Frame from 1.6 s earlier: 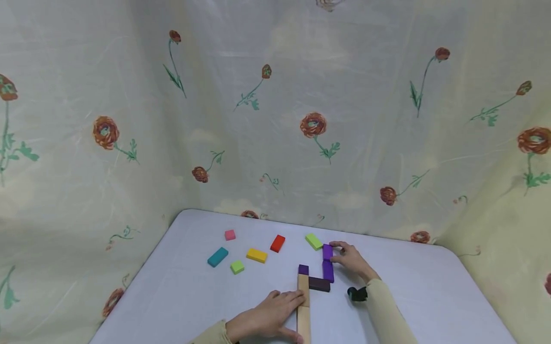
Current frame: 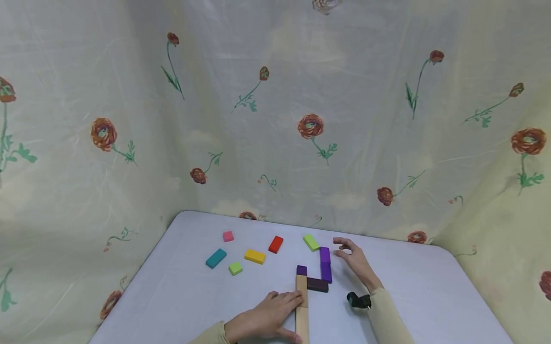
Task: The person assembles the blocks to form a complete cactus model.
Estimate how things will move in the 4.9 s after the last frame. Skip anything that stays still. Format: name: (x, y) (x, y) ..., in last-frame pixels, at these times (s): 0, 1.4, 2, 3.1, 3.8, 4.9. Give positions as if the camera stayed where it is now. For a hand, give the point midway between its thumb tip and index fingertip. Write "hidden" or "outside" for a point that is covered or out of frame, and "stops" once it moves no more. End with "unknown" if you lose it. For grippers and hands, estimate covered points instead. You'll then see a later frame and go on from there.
long lime green block: (311, 243) (311, 243) (311, 243) (312, 240) (311, 241) (305, 252)
left hand: (308, 310) (309, 309) (310, 267) (315, 236) (313, 237) (308, 246)
right hand: (336, 240) (331, 257) stops

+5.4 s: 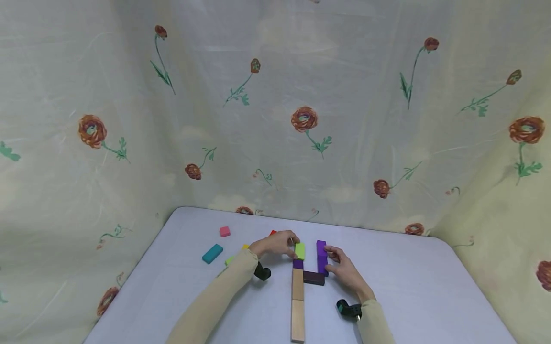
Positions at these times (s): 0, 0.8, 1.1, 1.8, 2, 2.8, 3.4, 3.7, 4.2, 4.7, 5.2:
red block: (273, 233) (273, 233) (273, 233) (273, 233) (273, 233) (274, 240) (275, 239) (279, 237) (286, 235) (295, 234) (298, 235)
left hand: (303, 245) (302, 246) (302, 246) (296, 232) (292, 229) (279, 234) (281, 233) (284, 232) (291, 229) (299, 229) (302, 230)

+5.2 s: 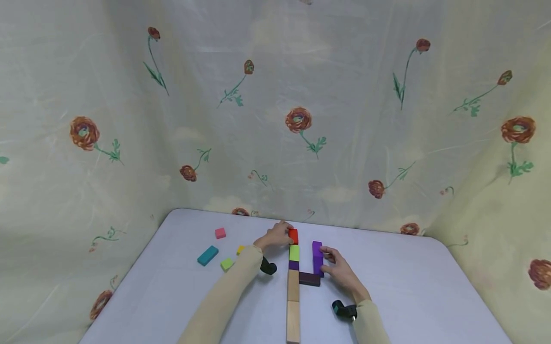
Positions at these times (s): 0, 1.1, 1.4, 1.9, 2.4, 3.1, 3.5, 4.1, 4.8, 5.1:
small pink block: (220, 232) (220, 232) (220, 232) (220, 232) (221, 232) (221, 232) (222, 232) (235, 231) (263, 231) (273, 229)
left hand: (298, 231) (297, 230) (292, 227) (269, 228) (238, 223) (228, 227) (229, 227) (242, 227) (269, 227) (277, 225)

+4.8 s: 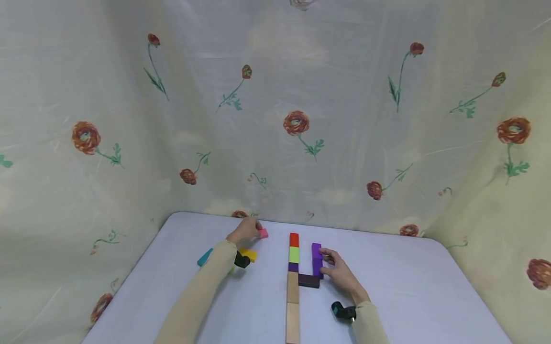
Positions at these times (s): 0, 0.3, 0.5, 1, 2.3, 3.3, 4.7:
small pink block: (263, 233) (272, 231) (276, 230) (285, 229) (295, 229) stops
left hand: (269, 229) (277, 228) (280, 227) (288, 225) (298, 224) (295, 222) (279, 252)

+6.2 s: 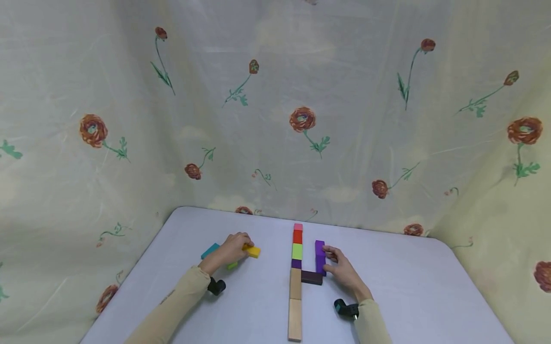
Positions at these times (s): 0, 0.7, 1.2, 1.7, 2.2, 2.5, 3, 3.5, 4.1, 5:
yellow block: (252, 250) (254, 252) (265, 253) (276, 253) (282, 255) stops
left hand: (259, 246) (262, 247) (272, 248) (282, 248) (288, 250) (289, 250) (289, 249) (282, 245) (249, 237) (219, 244)

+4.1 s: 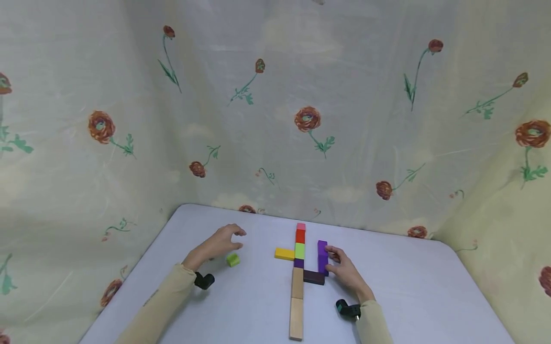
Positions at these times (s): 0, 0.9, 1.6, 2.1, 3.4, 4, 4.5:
teal block: (215, 250) (215, 250) (214, 249) (220, 245) (262, 238) (274, 239) (274, 240)
left hand: (252, 236) (222, 242) (225, 243) (231, 239) (271, 233) (282, 235) (283, 235)

